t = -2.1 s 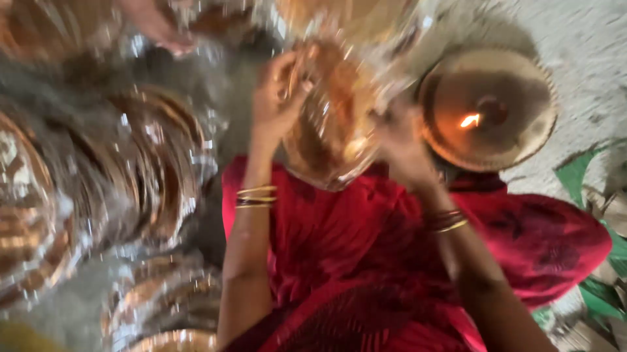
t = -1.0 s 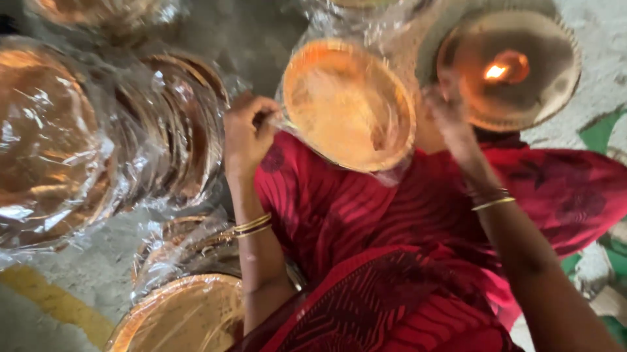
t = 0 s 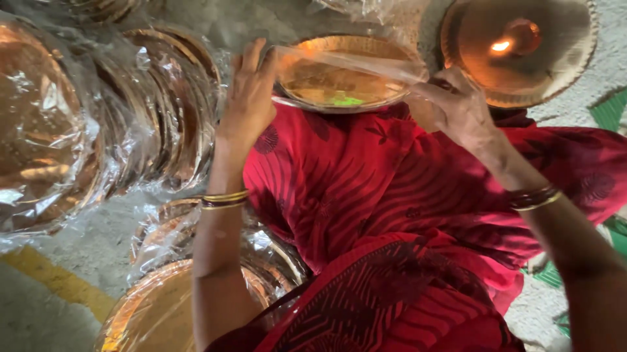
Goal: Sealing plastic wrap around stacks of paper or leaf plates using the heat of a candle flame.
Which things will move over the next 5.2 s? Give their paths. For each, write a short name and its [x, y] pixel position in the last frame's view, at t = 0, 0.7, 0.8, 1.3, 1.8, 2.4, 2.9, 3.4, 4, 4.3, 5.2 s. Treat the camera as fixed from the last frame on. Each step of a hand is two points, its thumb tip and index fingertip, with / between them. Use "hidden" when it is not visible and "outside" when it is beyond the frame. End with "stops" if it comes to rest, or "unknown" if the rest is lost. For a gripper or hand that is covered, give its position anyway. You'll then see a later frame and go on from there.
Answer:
plastic-wrapped pack of copper foil plates: [345, 73] [348, 66] [344, 62] [347, 78] [366, 119] [345, 129] [289, 184] [299, 166] [328, 147] [385, 134] [396, 139]
left hand: [256, 93]/[272, 50] [248, 74]/[239, 71] [247, 74]/[239, 73] [243, 83]/[231, 85] [233, 193]/[233, 187] [152, 131]/[153, 139] [192, 251]/[190, 255] [155, 237]/[155, 237] [194, 130]/[173, 104] [319, 67]/[325, 58] [351, 62]/[349, 62]
right hand: [435, 93]/[416, 88] [447, 41]/[444, 39] [449, 36]/[446, 36] [464, 83]/[472, 75] [516, 22]/[515, 16] [361, 181]/[355, 185] [438, 127]/[432, 115] [454, 69]/[446, 66] [477, 60]/[472, 55] [482, 108]/[487, 105] [502, 99]/[508, 99]

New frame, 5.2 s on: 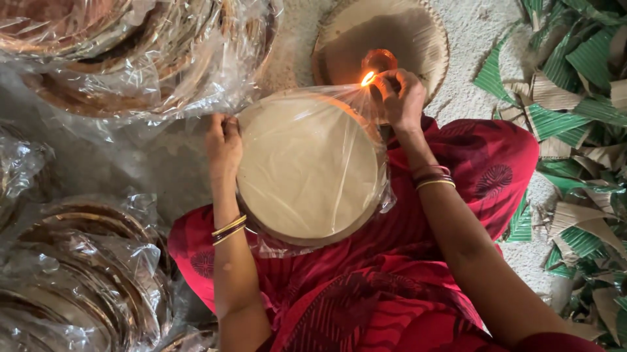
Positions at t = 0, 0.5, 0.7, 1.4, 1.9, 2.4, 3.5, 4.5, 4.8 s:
plastic-wrapped pack of copper foil plates: [309, 166] [312, 161] [318, 160] [431, 167] [422, 168] [361, 157] outside stops
left hand: [233, 118]/[231, 118] [228, 114]/[228, 116] [228, 112]/[231, 117] [365, 76]/[364, 74] [356, 84]/[352, 86] [261, 140]/[260, 119] [118, 34]/[93, 8] outside outside
right hand: [379, 79]/[384, 76] [386, 90]/[385, 91] [384, 116]/[378, 113] [501, 164]/[510, 165] [492, 159]/[502, 160] [479, 109]/[478, 111] [344, 196]/[341, 183] [338, 203]/[335, 196] [345, 197]/[341, 193]

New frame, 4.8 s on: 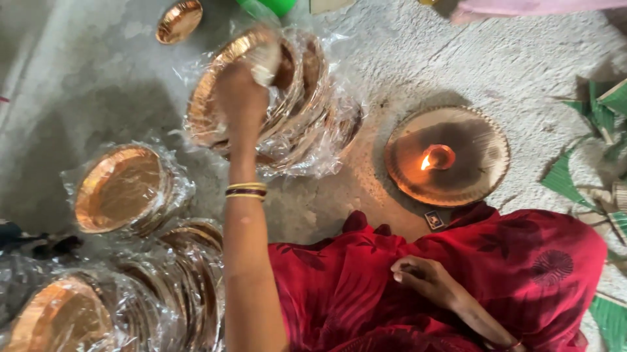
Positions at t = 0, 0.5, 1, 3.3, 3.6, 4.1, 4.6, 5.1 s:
plastic-wrapped pack of copper foil plates: [235, 86] [243, 210] [324, 270] [341, 259] [361, 261] [378, 210] [380, 206] [406, 206]
left hand: [252, 79]/[250, 73] [152, 245]/[150, 228] [281, 236]/[276, 204] [166, 216]/[167, 214] [265, 201]/[262, 199] [317, 162]/[316, 163] [319, 165]/[318, 167] [331, 167]/[329, 166]
right hand: [397, 275]/[394, 271] [400, 248]/[375, 188] [415, 267]/[408, 192] [441, 232]/[444, 226] [435, 211]/[431, 208] [445, 164]/[451, 159] [446, 163]/[456, 152] [474, 215]/[456, 207]

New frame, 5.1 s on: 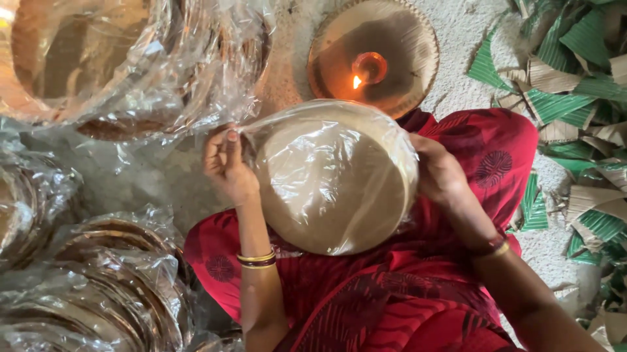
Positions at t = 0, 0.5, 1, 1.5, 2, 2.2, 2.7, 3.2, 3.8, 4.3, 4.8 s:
plastic-wrapped pack of copper foil plates: [331, 178] [416, 181] [418, 179] [406, 157] outside outside outside stops
plastic-wrapped pack of copper foil plates: hidden hidden hidden hidden hidden hidden [13, 77] outside [235, 248] [243, 234] [287, 215]
plastic-wrapped pack of copper foil plates: hidden hidden hidden hidden hidden hidden hidden outside [221, 297] [230, 268] [278, 230]
left hand: [233, 135]/[230, 133] [322, 98]/[327, 100] [344, 93]/[326, 88] [303, 134]/[306, 128] [19, 350]/outside outside [117, 125]/[69, 102] outside [152, 324]/[85, 301] [161, 271]/[139, 252] [272, 335]/[206, 275]
right hand: [407, 143]/[386, 137] [513, 149]/[500, 153] [512, 146]/[503, 146] [512, 126]/[511, 113] unknown

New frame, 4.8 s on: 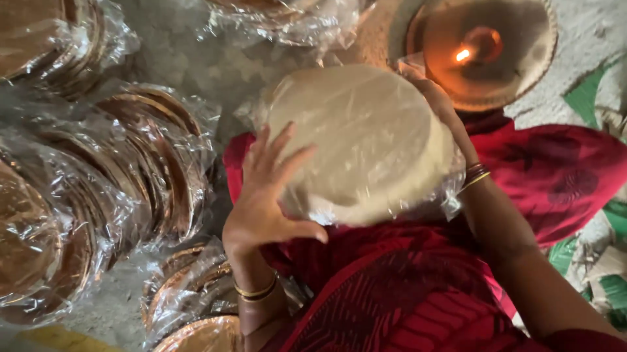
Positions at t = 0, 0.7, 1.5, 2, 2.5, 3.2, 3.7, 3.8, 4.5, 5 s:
plastic-wrapped pack of copper foil plates: [358, 145] [373, 108] [354, 102] [418, 121] [478, 175] [450, 189] [443, 246] [450, 252] [362, 212] [376, 163]
plastic-wrapped pack of copper foil plates: [358, 145] [351, 147] [354, 157] stops
left hand: [327, 220]/[302, 135] [341, 97]/[352, 61] [283, 61]/[285, 47] [216, 75]/[209, 69] [299, 153]/[295, 146] [300, 225]/[274, 191] [451, 74]/[458, 58] [247, 67]/[222, 72] [247, 144]/[246, 141] [333, 67]/[328, 69]
right hand: [400, 76]/[389, 72] [413, 129]/[444, 84] [441, 62]/[432, 63] [588, 59]/[583, 39] outside outside [459, 96]/[459, 85] [429, 139]/[426, 127] [517, 150]/[513, 145] [473, 104]/[478, 102]

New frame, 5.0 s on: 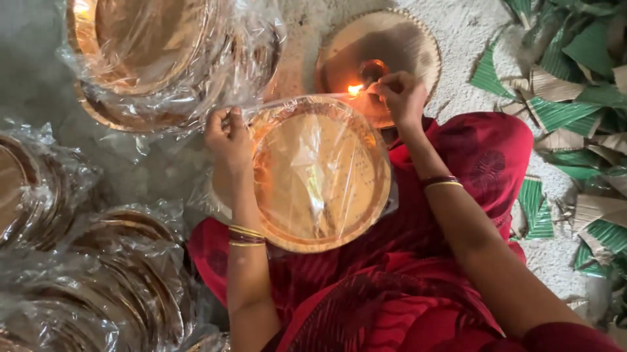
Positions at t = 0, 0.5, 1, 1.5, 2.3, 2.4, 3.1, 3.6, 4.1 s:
plastic-wrapped pack of copper foil plates: [315, 174] [319, 162] [325, 166] [391, 187] [421, 174] [419, 174] [397, 193] [270, 255] hidden
left hand: [236, 109]/[234, 112] [235, 104]/[234, 108] [235, 112]/[236, 115] [313, 95]/[315, 92] [366, 91]/[347, 88] [365, 91]/[347, 89] [356, 112]/[353, 106] [235, 204]/[227, 186] [46, 275]/[47, 265]
right hand: [378, 86]/[383, 83] [374, 81]/[380, 77] [384, 108]/[380, 104] [467, 161]/[478, 146] [496, 180]/[513, 164] [495, 180]/[512, 165] [492, 176]/[514, 161] [459, 122]/[448, 109] [361, 175]/[358, 150]

